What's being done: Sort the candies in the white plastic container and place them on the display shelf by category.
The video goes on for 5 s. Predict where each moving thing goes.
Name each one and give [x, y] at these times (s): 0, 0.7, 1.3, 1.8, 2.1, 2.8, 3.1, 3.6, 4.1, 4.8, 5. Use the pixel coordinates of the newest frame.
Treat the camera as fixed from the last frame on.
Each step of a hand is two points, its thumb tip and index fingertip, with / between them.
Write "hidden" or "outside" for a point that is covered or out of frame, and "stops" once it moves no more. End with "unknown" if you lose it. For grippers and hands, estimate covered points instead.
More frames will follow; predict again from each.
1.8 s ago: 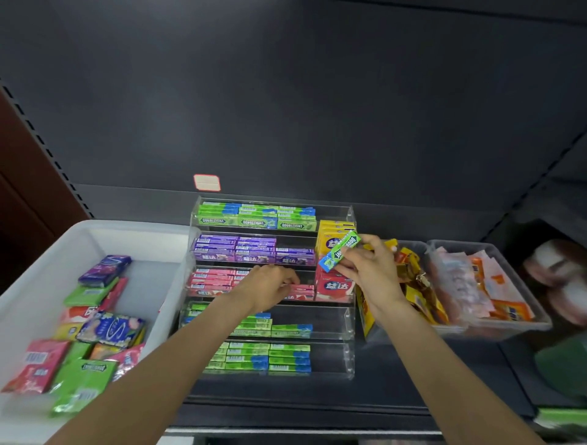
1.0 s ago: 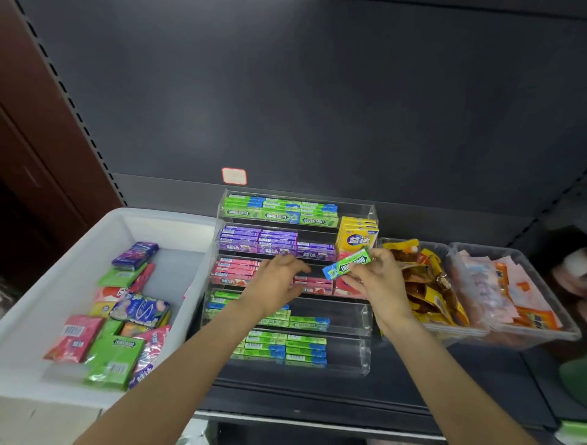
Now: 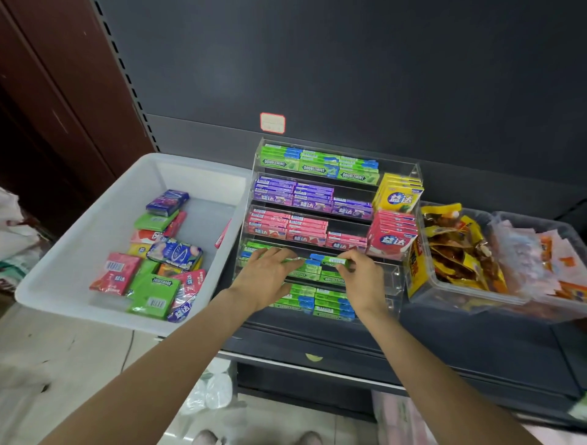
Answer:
green and blue gum stick: [328, 260] [307, 257] stops
pink gum stick: [222, 236] [222, 236] [222, 236] [228, 217] [232, 205] [240, 178] [246, 177] [286, 187] [368, 240] [401, 239] [405, 240]
green Doublemint gum stick: hidden hidden [233, 211] [233, 211] [233, 211] [232, 213] [238, 215] [260, 185] [327, 226] [357, 225] [351, 233]
left hand: [292, 279]/[306, 253] [285, 268]/[286, 244] [222, 223]/[222, 214] [164, 227]/[165, 194] [171, 231]/[173, 200] [221, 218]/[227, 205] [221, 215]/[226, 210] [251, 193]/[254, 179] [325, 231]/[319, 227] [338, 220]/[354, 213] [329, 226]/[354, 219]
right hand: [340, 265]/[338, 255] [312, 267]/[323, 251] [254, 232]/[255, 220] [189, 232]/[208, 208] [203, 239]/[213, 225] [235, 184]/[229, 174] [244, 184]/[238, 175] [282, 188]/[287, 160] [370, 236]/[373, 222] [405, 236]/[409, 224] [408, 237]/[414, 225]

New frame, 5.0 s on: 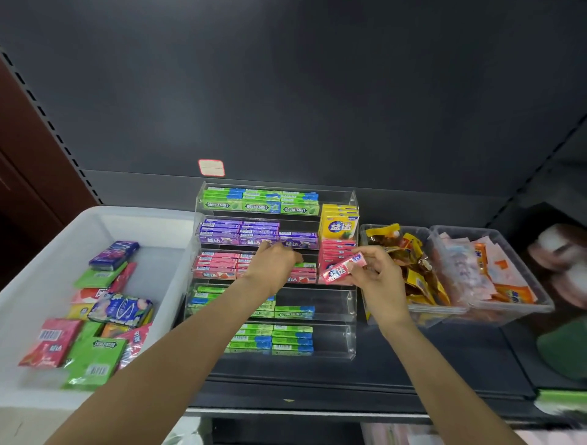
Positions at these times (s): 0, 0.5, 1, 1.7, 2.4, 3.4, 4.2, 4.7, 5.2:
pink gum stick: [343, 268] [319, 287] [294, 304] stops
blue patterned gum pack: [121, 309] [121, 309] [121, 309] [121, 309] [121, 309] [149, 291] [177, 278] [304, 296] [338, 328]
pink Extra gum box: [134, 339] [134, 339] [134, 339] [134, 339] [134, 339] [138, 342] [140, 307] [229, 284] [278, 308]
left hand: [277, 261]/[302, 250] [280, 271]/[286, 259] [258, 316]/[269, 292] [210, 292]/[216, 275] [74, 327]/[91, 292] [127, 349]/[137, 328] [131, 297]/[143, 294] [219, 271]/[229, 261] [271, 294]/[280, 285]
right hand: [347, 265]/[350, 252] [330, 288]/[331, 280] [310, 305]/[305, 299] [235, 286]/[234, 275] [118, 324]/[127, 291] [141, 283]/[151, 277] [167, 269]/[174, 262] [303, 297]/[304, 283] [339, 327]/[330, 310]

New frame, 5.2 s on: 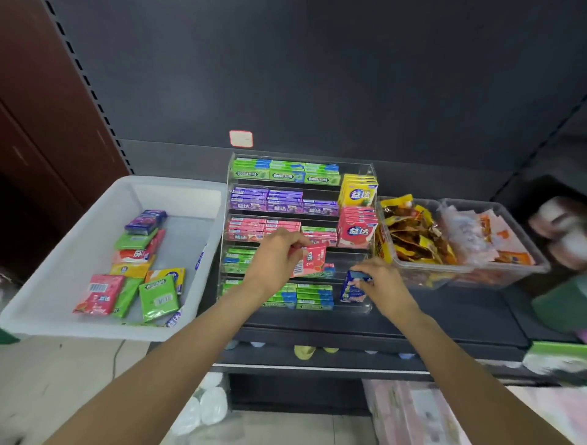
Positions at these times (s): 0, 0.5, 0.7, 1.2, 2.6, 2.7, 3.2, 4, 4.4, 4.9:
pink Extra gum box: [310, 260] [313, 260] [315, 255] [327, 236] [360, 194] [360, 194] [362, 196] stops
left hand: [303, 248]/[311, 241] [310, 244]/[313, 237] [309, 238]/[312, 233] [319, 222]/[318, 225] [352, 184]/[348, 184] [351, 186]/[348, 185] [355, 187]/[342, 178] [179, 227]/[182, 224] [120, 245]/[121, 225] [132, 250]/[134, 231]
right hand: [360, 282]/[351, 268] [356, 279]/[351, 258] [355, 280]/[352, 256] [334, 256]/[334, 218] [369, 194]/[373, 183] [369, 195]/[373, 183] [371, 194]/[379, 177] [219, 224]/[213, 212] [146, 239]/[152, 223] [151, 241]/[142, 215]

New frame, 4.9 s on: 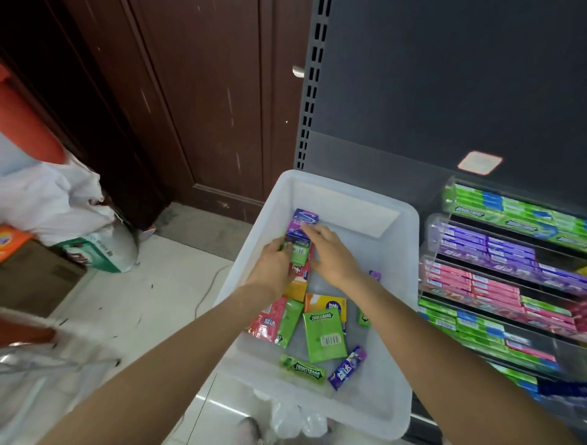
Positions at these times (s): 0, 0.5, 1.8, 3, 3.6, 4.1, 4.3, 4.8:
purple gum pack: [302, 226] [316, 236] [360, 213] outside outside outside outside [581, 407]
green Doublemint gum box: [299, 253] [302, 260] [320, 234] outside outside outside outside outside
left hand: [291, 264]/[290, 238] [296, 267]/[300, 241] [309, 221]/[309, 229] outside outside outside outside outside
right hand: [310, 256]/[303, 222] [312, 253]/[317, 224] [378, 216]/[388, 177] outside outside outside outside outside

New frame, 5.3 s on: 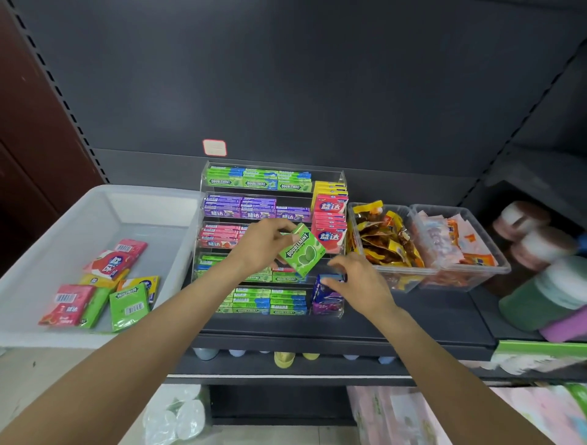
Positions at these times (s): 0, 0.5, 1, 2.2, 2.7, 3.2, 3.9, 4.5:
green Doublemint gum box: [303, 250] [323, 211] [333, 167] [328, 176] [324, 171] stops
pink Extra gum box: [109, 265] [109, 265] [109, 265] [109, 265] [109, 265] [109, 265] [119, 260] [99, 231]
left hand: [298, 234]/[300, 234] [318, 184]/[311, 190] [302, 175]/[307, 167] [307, 175]/[309, 168] [301, 160]/[301, 154] [139, 226]/[143, 222] [118, 277]/[125, 251] [89, 227]/[90, 223]
right hand: [322, 277]/[327, 261] [330, 201]/[329, 189] [342, 156]/[341, 149] [343, 157]/[340, 154] [326, 160]/[322, 149] [191, 213]/[177, 208] [124, 264]/[130, 247] [128, 237]/[129, 232]

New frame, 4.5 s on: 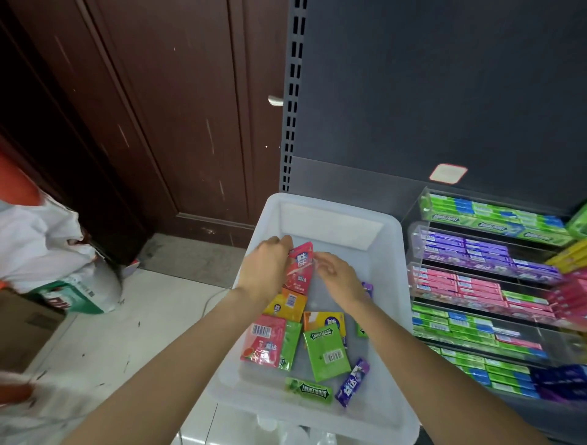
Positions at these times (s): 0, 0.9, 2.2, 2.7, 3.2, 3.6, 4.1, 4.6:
pink Extra gum box: [299, 260] [300, 240] outside outside outside outside outside outside
pink Extra gum box: [297, 281] [339, 267] outside outside outside outside outside hidden
left hand: [289, 253]/[286, 246] [296, 238]/[289, 231] outside outside outside outside/[586, 191] outside outside
right hand: [316, 263]/[310, 254] [354, 249]/[350, 246] outside outside outside outside outside outside

